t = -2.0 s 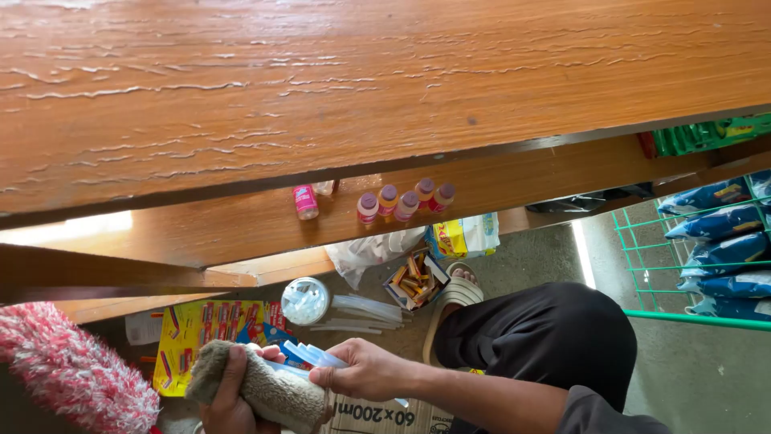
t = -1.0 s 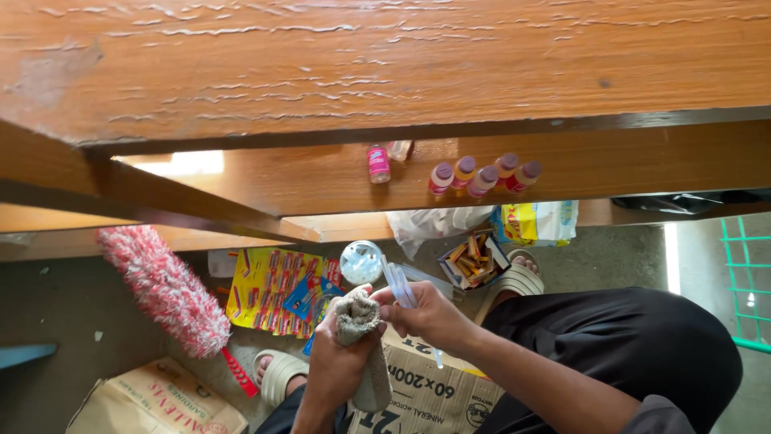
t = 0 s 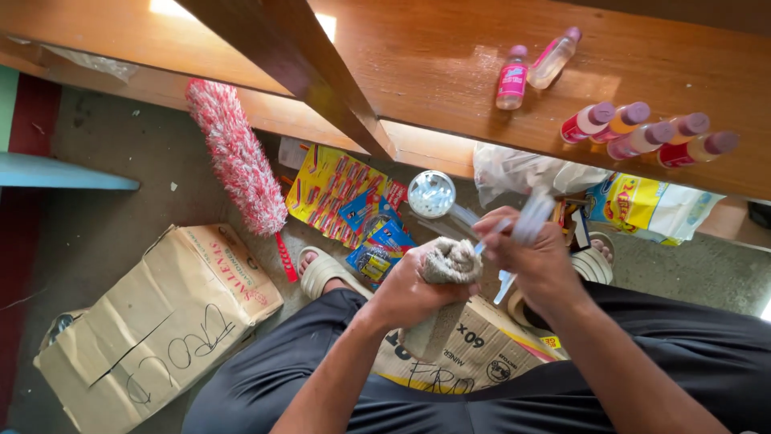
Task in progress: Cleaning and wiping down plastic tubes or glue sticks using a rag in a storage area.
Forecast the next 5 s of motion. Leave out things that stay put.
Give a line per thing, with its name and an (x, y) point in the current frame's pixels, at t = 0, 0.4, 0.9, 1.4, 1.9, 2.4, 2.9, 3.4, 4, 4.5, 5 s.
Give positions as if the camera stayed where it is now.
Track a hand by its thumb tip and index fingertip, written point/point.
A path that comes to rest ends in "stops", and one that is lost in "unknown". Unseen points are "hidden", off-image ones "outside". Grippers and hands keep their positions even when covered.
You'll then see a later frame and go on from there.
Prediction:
rolled grey-brown rag: (441, 289) (443, 299) (418, 280) (389, 281) (383, 258) (404, 249) (424, 249) (439, 265) (438, 262) (447, 265) (398, 244)
bunch of translucent glue sticks: (524, 235) (535, 231) (545, 248) (544, 229) (539, 232) (506, 244) (503, 232) (518, 226) (506, 230) (587, 213) (548, 211)
translucent glue stick: (492, 236) (496, 229) (480, 247) (475, 224) (491, 234) (461, 245) (475, 224) hidden hidden (517, 215) (479, 191)
left hand: (478, 291)/(470, 269) (478, 297)/(471, 273) (433, 244)/(433, 243) (371, 246)/(386, 213) (363, 210)/(368, 194) (416, 222)/(401, 209) (437, 234)/(426, 204) (473, 264)/(457, 230) (469, 262)/(455, 235) (471, 272)/(459, 248) (409, 212)/(396, 204)
right hand: (488, 240)/(481, 237) (505, 226)/(496, 210) (503, 259)/(502, 246) (542, 211)/(534, 204) (505, 228)/(500, 216) (463, 250)/(454, 244) (467, 239)/(459, 236) (477, 229)/(475, 222) (471, 231)/(458, 224) (557, 208)/(545, 195) (507, 203)/(507, 190)

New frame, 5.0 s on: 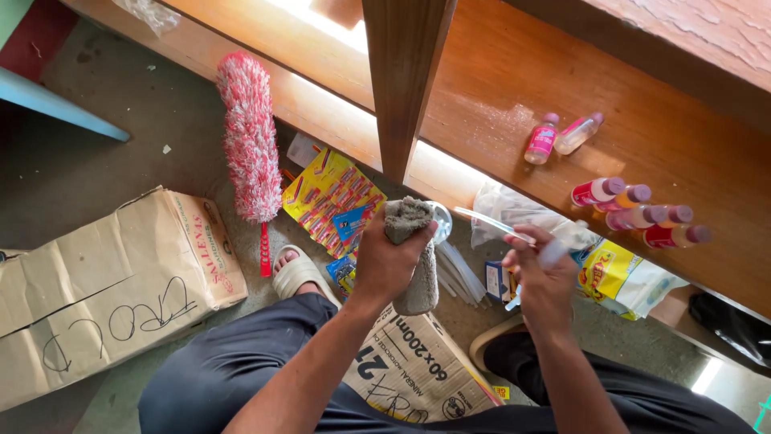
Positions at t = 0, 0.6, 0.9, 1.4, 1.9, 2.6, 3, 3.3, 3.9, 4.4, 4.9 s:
rolled grey-brown rag: (413, 251) (438, 249) (435, 250) (410, 246) (415, 251) (427, 244) (434, 255) (419, 243) (443, 260) (466, 285) (464, 293)
bunch of translucent glue sticks: (549, 256) (515, 246) (533, 245) (534, 237) (492, 224) (485, 259) (470, 288) (472, 287) (487, 280) (564, 261) (550, 265)
translucent glue stick: (492, 223) (477, 233) (486, 230) (478, 207) (459, 213) hidden hidden hidden hidden hidden hidden
translucent glue stick: hidden hidden hidden hidden hidden hidden hidden hidden (455, 195) (528, 254) (535, 247)
left hand: (433, 224)/(419, 214) (454, 260)/(439, 225) (451, 262)/(439, 232) (431, 234)/(411, 217) (437, 237)/(419, 221) (441, 219)/(427, 198) (457, 248)/(448, 224) (437, 220)/(425, 205) (464, 250)/(456, 230) (474, 302)/(475, 278) (484, 306)/(485, 279)
right hand: (515, 240)/(517, 228) (491, 237)/(482, 228) (511, 229)/(504, 222) (505, 221)/(500, 212) (471, 218)/(466, 212) (485, 243)/(469, 243) (454, 267)/(448, 281) (453, 262)/(449, 280) (473, 259)/(469, 273) (570, 237)/(559, 237) (549, 246)/(552, 225)

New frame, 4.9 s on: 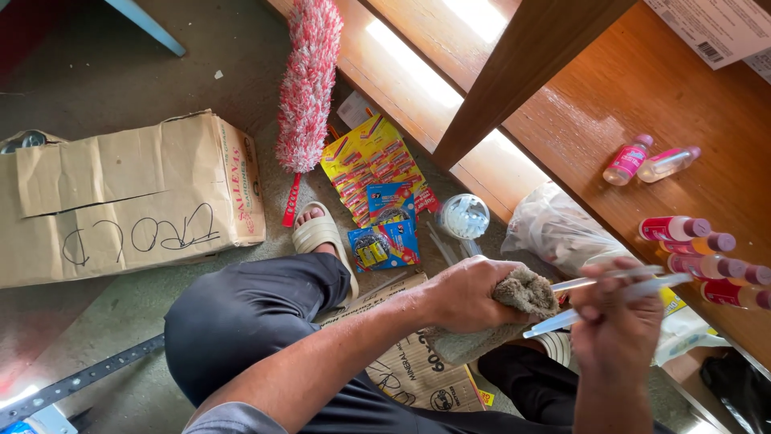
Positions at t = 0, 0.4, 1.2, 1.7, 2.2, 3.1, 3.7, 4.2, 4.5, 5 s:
rolled grey-brown rag: (516, 304) (501, 276) (517, 269) (505, 275) (516, 291) (478, 269) (466, 240) (486, 238) (469, 225) (474, 231)
bunch of translucent glue sticks: (608, 301) (661, 316) (552, 300) (567, 297) (581, 298) (621, 299) (547, 239) (524, 233) (519, 230) (534, 228)
translucent glue stick: (596, 280) (631, 286) (584, 280) (556, 276) (574, 270) (567, 249) (517, 220) (517, 217) (504, 212) (509, 213)
left hand: (536, 323)/(539, 297) (522, 255)/(527, 248) (548, 271)/(540, 233) (535, 252)/(527, 237) (545, 285)/(544, 265) (504, 235)/(488, 227) (478, 196)/(473, 197) (509, 212)/(498, 196) (484, 189)/(475, 183) (488, 194)/(479, 188)
right hand: (614, 282)/(622, 263) (709, 295)/(722, 292) (531, 286)/(532, 275) (559, 277)/(553, 265) (563, 276)/(556, 265) (614, 263)/(616, 258) (530, 224)/(525, 218) (512, 224)/(509, 221) (510, 222)/(504, 214) (511, 220)/(513, 209)

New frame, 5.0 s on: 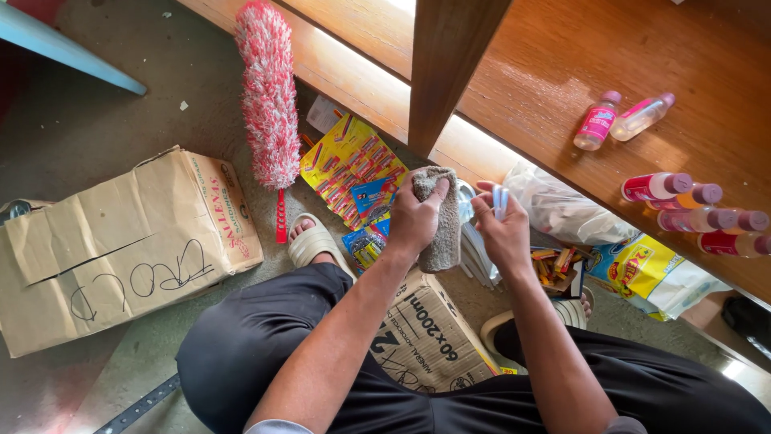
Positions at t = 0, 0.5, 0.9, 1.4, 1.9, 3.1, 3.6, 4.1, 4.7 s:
rolled grey-brown rag: (440, 219) (451, 246) (452, 251) (445, 236) (468, 256) (453, 238) (459, 239) (475, 241) (469, 250)
bunch of translucent glue sticks: (500, 203) (495, 272) (491, 261) (505, 268) (514, 267) (535, 263) (527, 266) (531, 265) (538, 276)
translucent glue stick: hidden (478, 277) (481, 294) (480, 259) (489, 259) (516, 223) (508, 230) (495, 229) hidden
left hand: (444, 180)/(436, 174) (475, 238)/(468, 221) (475, 235)/(471, 222) (461, 212)/(462, 198) (492, 253)/(488, 232) (482, 237)/(475, 201) (486, 244)/(479, 229) (499, 258)/(484, 228) (495, 266)/(494, 236)
right hand: (475, 199)/(476, 188) (490, 240)/(476, 233) (471, 252)/(462, 238) (482, 245)/(480, 230) (490, 244)/(485, 236) (517, 240)/(514, 232) (499, 249)/(501, 240) (501, 254)/(503, 245) (533, 271)/(526, 262)

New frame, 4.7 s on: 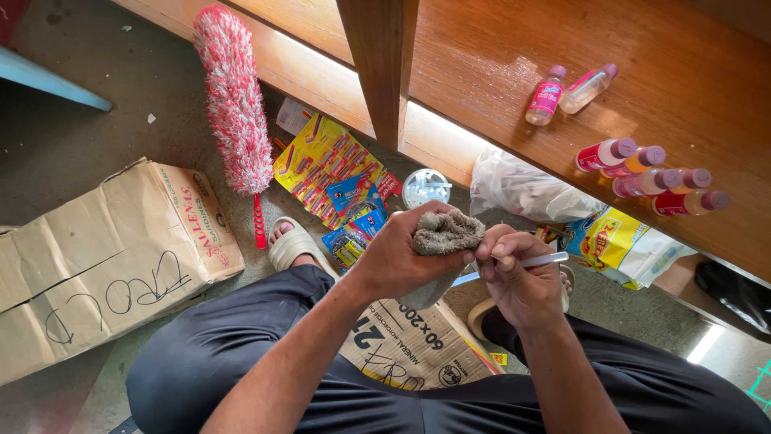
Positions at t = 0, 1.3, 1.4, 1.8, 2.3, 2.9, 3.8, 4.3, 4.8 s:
rolled grey-brown rag: (442, 245) (433, 226) (434, 229) (412, 212) (367, 197) (425, 247) (436, 247) (441, 209) (412, 200)
bunch of translucent glue sticks: (512, 266) (494, 265) (495, 267) (498, 270) (485, 277) (495, 259) (501, 258) (492, 224) (503, 225)
translucent glue stick: hidden (430, 202) (434, 200) (445, 223) (423, 244) (461, 246) (468, 213) (472, 195) (449, 189)
left hand: (468, 259)/(466, 229) (457, 237)/(441, 207) (455, 236)/(440, 207) (442, 215)/(418, 186) (384, 173)/(366, 153) (454, 244)/(445, 217) (469, 266)/(462, 234) (461, 218)/(445, 191) (428, 203)/(417, 182)
right hand: (508, 261)/(500, 253) (502, 263)/(483, 249) (505, 250)/(479, 228) (481, 257)/(467, 234) (457, 287)/(447, 265) (459, 254)/(457, 244) (467, 248)/(456, 238) (462, 213)/(455, 204) (485, 199)/(472, 182)

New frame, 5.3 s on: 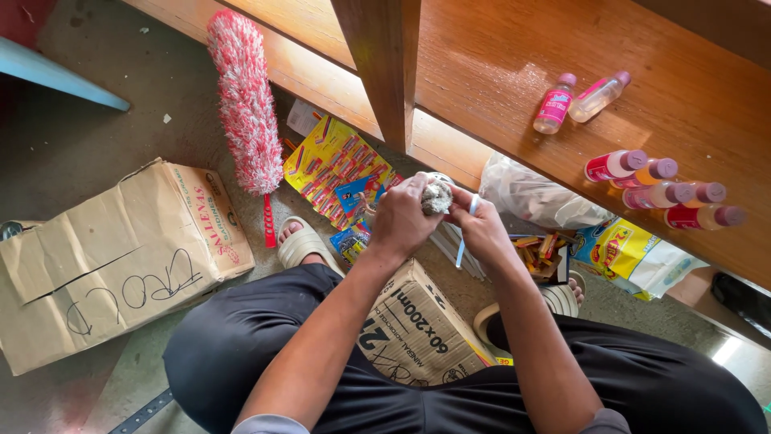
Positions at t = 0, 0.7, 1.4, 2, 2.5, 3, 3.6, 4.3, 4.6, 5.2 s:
rolled grey-brown rag: (435, 198) (418, 212) (411, 240) (439, 259) (428, 277) (424, 276) (425, 262) (435, 261) (442, 261) (419, 241)
bunch of translucent glue sticks: (467, 229) (498, 242) (453, 228) (469, 241) (476, 221) (436, 297) (437, 289) hidden hidden (564, 224)
left hand: (444, 207)/(433, 179) (443, 185)/(427, 176) (440, 207)/(427, 198) (465, 238)/(453, 207) (460, 241)/(466, 214) (458, 239)/(466, 212) (459, 251)/(462, 211) (466, 267)/(473, 222) (473, 275)/(483, 230) (416, 259)/(435, 230)
right hand: (448, 204)/(437, 186) (521, 200)/(510, 196) (453, 237)/(448, 226) (467, 232)/(469, 219) (483, 232)/(485, 206) (470, 239)/(468, 228) (474, 233)/(472, 226) (472, 234)/(476, 237) (482, 227)/(492, 252) (681, 211)/(648, 252)

